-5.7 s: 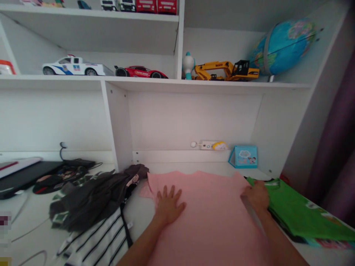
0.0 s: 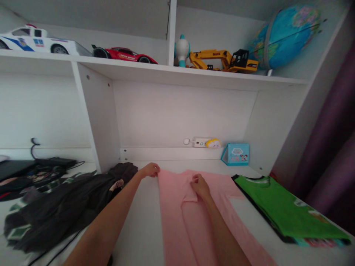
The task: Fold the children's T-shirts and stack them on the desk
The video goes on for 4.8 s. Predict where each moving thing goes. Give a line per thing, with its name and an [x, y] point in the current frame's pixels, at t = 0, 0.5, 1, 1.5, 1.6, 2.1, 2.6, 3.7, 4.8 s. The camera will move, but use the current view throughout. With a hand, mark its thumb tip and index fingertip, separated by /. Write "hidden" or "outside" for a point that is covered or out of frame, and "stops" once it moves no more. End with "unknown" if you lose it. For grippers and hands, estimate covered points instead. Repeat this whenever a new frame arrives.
pink T-shirt with black lettering: [200, 218] [198, 223] [203, 240] [207, 236] [208, 237] [207, 229] [194, 233] [193, 246] [186, 228]
left hand: [159, 172]/[160, 173] [165, 178]/[166, 171] [179, 199]/[179, 186] [180, 199]/[179, 187] [180, 199]/[181, 189] unknown
right hand: [192, 180]/[194, 178] [189, 182]/[188, 179] [184, 217]/[173, 211] outside [224, 219]/[219, 215] [232, 190]/[234, 190] [185, 187]/[181, 181] outside [219, 265]/[207, 238]

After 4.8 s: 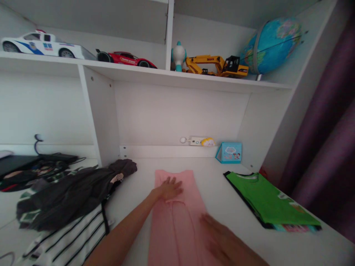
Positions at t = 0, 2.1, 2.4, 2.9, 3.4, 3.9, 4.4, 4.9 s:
pink T-shirt with black lettering: [179, 216] [181, 254] [181, 218] [180, 212] [180, 213] [186, 211] [181, 224] [187, 228]
left hand: [182, 192]/[181, 182] outside/[165, 258] [163, 191]/[162, 192] [158, 185]/[158, 185] [159, 183]/[159, 181] [151, 212]/[156, 210] outside [162, 212]/[163, 202]

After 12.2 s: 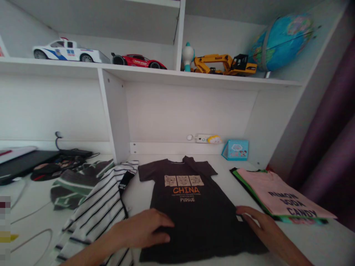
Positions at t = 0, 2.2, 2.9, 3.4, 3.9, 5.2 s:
dark gray T-shirt with CHINA print: [189, 208] [193, 207] [216, 205] [189, 156] [197, 214] [196, 217]
left hand: [169, 242]/[178, 231] [203, 174]/[210, 172] unknown
right hand: [244, 216]/[237, 213] [219, 232]/[217, 228] [259, 141]/[260, 141] [267, 159]/[263, 153] [260, 238]/[254, 228] [251, 238]/[244, 223]

